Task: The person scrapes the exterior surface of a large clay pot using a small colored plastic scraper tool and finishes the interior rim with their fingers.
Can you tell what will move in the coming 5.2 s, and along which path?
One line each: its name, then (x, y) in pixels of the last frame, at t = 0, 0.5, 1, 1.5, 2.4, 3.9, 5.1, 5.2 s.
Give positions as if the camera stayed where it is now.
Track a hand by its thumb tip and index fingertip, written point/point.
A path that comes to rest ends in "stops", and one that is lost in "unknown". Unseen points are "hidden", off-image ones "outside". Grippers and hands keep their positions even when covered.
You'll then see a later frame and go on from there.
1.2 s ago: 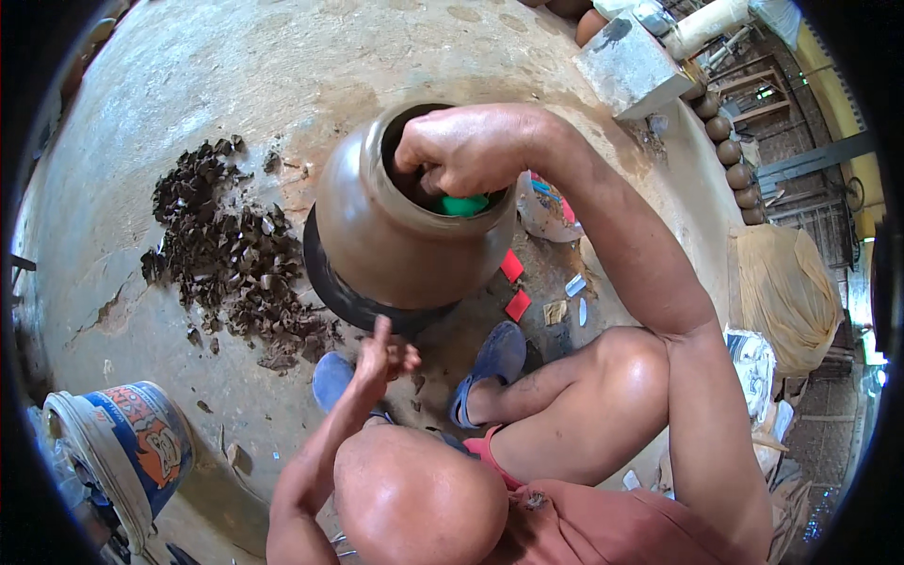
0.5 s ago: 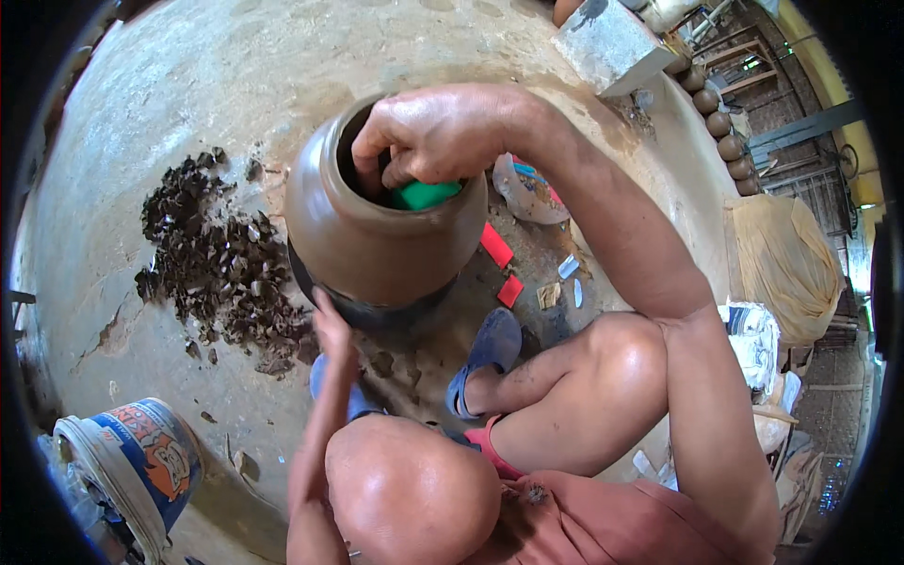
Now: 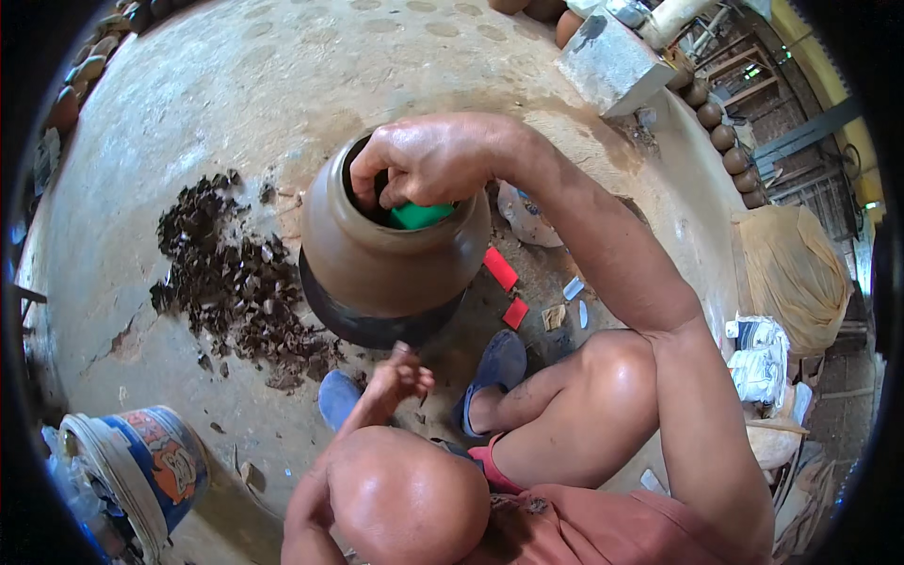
green plastic scraper: (421, 215) (425, 220) (417, 213) (416, 217) (570, 271) hidden hidden hidden
left hand: (380, 335)/(400, 355) (362, 330)/(380, 346) (330, 311)/(351, 321) (337, 318)/(363, 332) (315, 299)/(306, 298) (313, 287)/(322, 296) (336, 313)/(351, 321) (318, 306)/(336, 313)
right hand: (395, 209)/(381, 205) (396, 211)/(381, 208) (389, 201)/(374, 199) (385, 203)/(369, 200) (580, 263)/(578, 251) (427, 179)/(441, 172) (446, 211)/(443, 203) (436, 212)/(429, 206)

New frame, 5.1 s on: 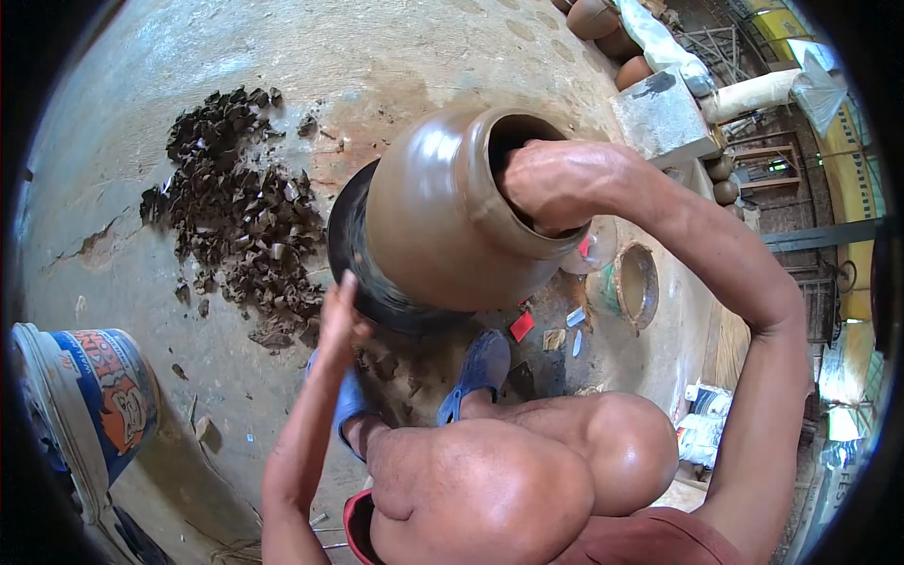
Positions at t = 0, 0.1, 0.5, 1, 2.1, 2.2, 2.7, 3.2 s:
black pottery wheel: (395, 257) (393, 258) (391, 254) (401, 258) (412, 272) (394, 265) stops
green plastic scraper: hidden hidden hidden (551, 231) (533, 222) (519, 207) (586, 321) (552, 346)
left hand: (358, 279)/(367, 291) (340, 266)/(352, 278) (334, 263)/(343, 275) (379, 297)/(391, 314) (345, 263)/(341, 271) (330, 256)/(326, 259) (327, 264)/(321, 259) (307, 289)/(311, 268)
right hand: (545, 220)/(539, 209) (539, 217)/(528, 207) (549, 207)/(535, 196) (548, 209)/(540, 201) (518, 203)/(500, 189) (518, 190)/(489, 170) (593, 316)/(590, 306) (566, 355)/(563, 345)

